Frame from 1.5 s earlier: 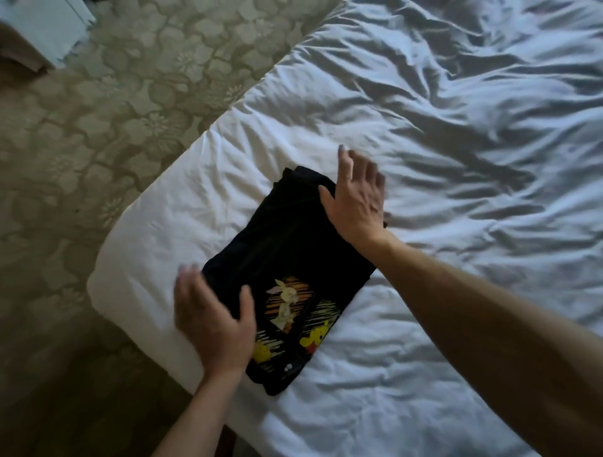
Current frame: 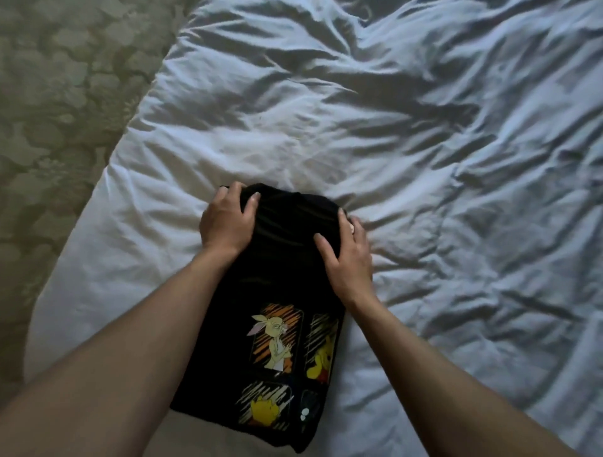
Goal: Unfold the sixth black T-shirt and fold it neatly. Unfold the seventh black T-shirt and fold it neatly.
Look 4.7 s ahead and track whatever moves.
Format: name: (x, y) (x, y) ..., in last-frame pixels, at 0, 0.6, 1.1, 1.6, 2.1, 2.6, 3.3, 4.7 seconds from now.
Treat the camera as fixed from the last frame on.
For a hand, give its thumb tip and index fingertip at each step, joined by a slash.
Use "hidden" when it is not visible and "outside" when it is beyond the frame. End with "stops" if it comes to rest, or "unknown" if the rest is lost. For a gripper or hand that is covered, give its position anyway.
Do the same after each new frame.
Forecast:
black T-shirt with cartoon print: (269, 311) (298, 346) stops
left hand: (253, 193)/(241, 194) (296, 303)/(289, 273) (274, 367)/(258, 328) (476, 430)/(446, 391) outside outside outside outside
right hand: (319, 234)/(343, 207) (300, 319)/(343, 281) (278, 427)/(304, 366) outside/(496, 424) outside outside outside outside

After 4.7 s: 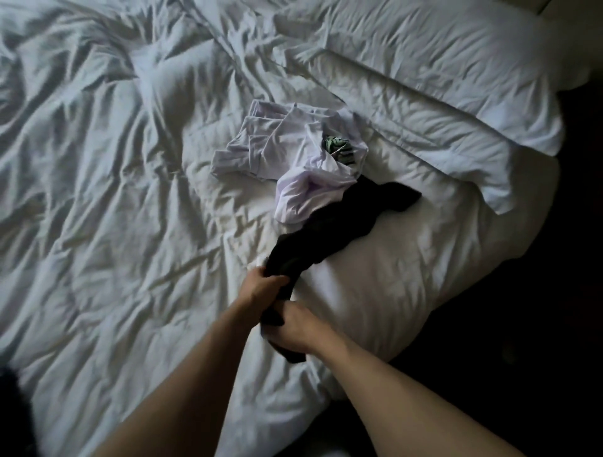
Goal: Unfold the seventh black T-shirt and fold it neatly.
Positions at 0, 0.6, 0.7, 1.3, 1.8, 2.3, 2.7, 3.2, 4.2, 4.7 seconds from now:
black T-shirt with necklace print: (320, 236) (246, 298) (223, 309) (210, 345) (198, 378) (198, 351) (207, 348) (160, 349) outside outside
left hand: (292, 277)/(287, 274) (144, 400)/(154, 399) (118, 433)/(128, 420) (156, 407)/(148, 405) outside (145, 394)/(172, 401) (212, 363)/(232, 352) (18, 367)/(26, 368) unknown
right hand: (261, 326)/(262, 314) (198, 317)/(213, 313) (179, 334)/(186, 329) outside (147, 442)/(148, 413) (176, 357)/(159, 363) (211, 359)/(200, 356) (135, 375)/(190, 300) unknown

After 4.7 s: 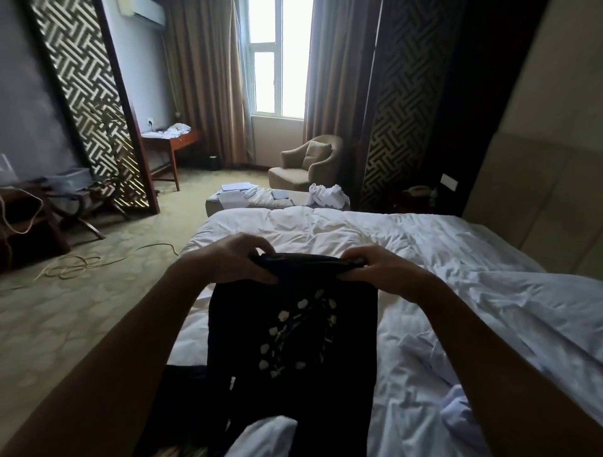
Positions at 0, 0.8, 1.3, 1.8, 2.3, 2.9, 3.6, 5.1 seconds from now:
black T-shirt with necklace print: (297, 363) (307, 335) (304, 327) (339, 325) (379, 378) (389, 439) (357, 417) (346, 414)
left hand: (278, 289)/(278, 261) (258, 227)/(269, 218) (310, 216)/(292, 192) (289, 231)/(300, 232) (352, 240)/(348, 258) (315, 278)/(346, 281) (313, 345)/(320, 342) (300, 328)/(296, 313)
right hand: (337, 277)/(336, 275) (340, 264)/(346, 251) (304, 224)/(318, 221) (342, 227)/(337, 216) (411, 237)/(434, 231) (428, 314)/(416, 289) (414, 322)/(401, 317) (430, 299)/(435, 302)

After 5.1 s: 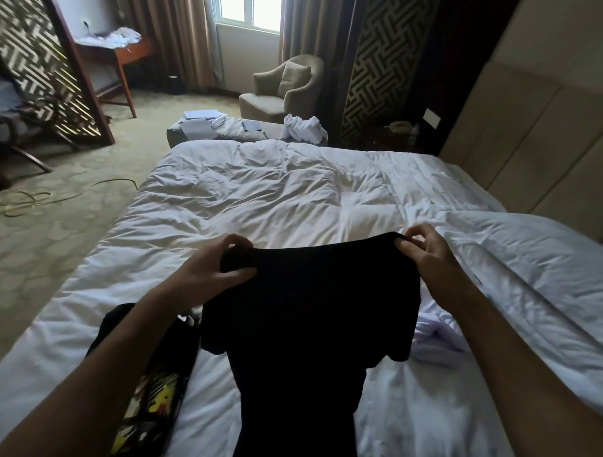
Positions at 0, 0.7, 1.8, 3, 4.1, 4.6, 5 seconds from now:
black T-shirt with necklace print: (301, 349) (302, 319) (292, 330) (294, 333) (294, 335) (293, 358) (292, 364)
left hand: (255, 269)/(254, 254) (238, 231)/(238, 226) (242, 305)/(231, 304) (273, 279)/(256, 270) (246, 291)/(245, 291) (259, 382)/(256, 384) (248, 410)/(242, 413)
right hand: (396, 238)/(400, 242) (367, 236)/(363, 233) (341, 310)/(354, 313) (321, 286)/(342, 282) (313, 317)/(323, 303) (320, 367)/(340, 363) (327, 398)/(341, 403)

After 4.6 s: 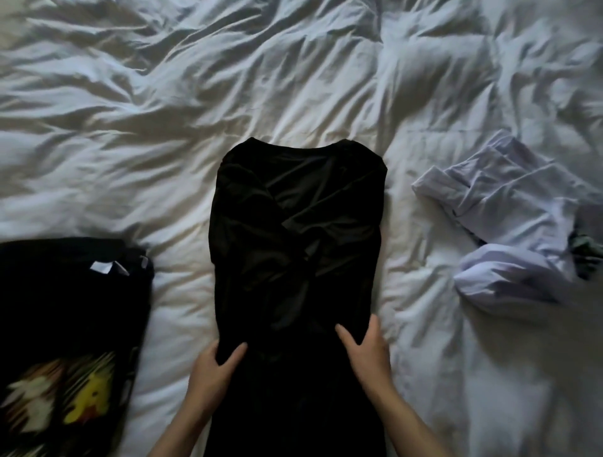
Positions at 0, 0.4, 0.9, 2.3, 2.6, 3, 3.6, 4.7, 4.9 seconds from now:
black T-shirt with necklace print: (297, 306) (294, 321) (292, 326) (293, 345) (293, 340) (296, 292) (294, 280) (290, 270) (291, 266)
left hand: (246, 346)/(243, 346) (229, 398)/(222, 393) outside/(183, 449) (202, 422)/(202, 425) (208, 307)/(196, 292) (242, 206)/(238, 192) (222, 184)/(218, 181) (260, 183)/(256, 182) (267, 198)/(253, 173)
right hand: (337, 327)/(367, 315) (347, 379)/(365, 375) (392, 453)/(388, 446) (374, 431)/(384, 426) (364, 310)/(379, 286) (355, 205)/(364, 198) (379, 202)/(387, 200) (307, 235)/(316, 212) (305, 235)/(318, 208)

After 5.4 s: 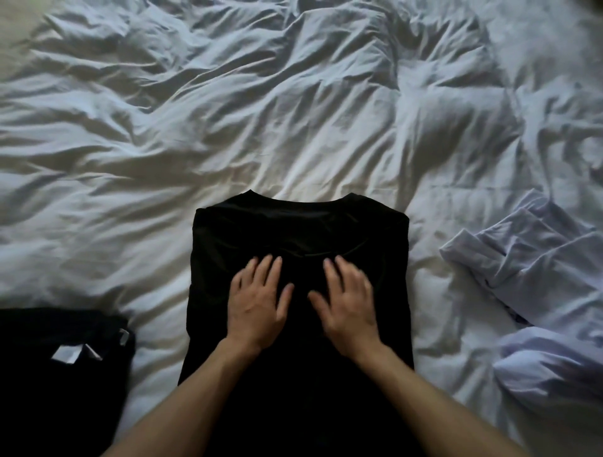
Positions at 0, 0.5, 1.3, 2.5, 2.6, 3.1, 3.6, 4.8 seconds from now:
black T-shirt with necklace print: (300, 344) (299, 338) outside outside outside outside outside outside
left hand: (288, 286)/(277, 260) (239, 225)/(228, 221) (201, 430)/(211, 423) outside outside (190, 404)/(154, 397) (154, 378)/(155, 387) (399, 422)/(393, 373)
right hand: (313, 288)/(329, 263) (364, 234)/(369, 227) (426, 376)/(418, 376) outside outside (393, 403)/(424, 391) (408, 381)/(406, 390) outside

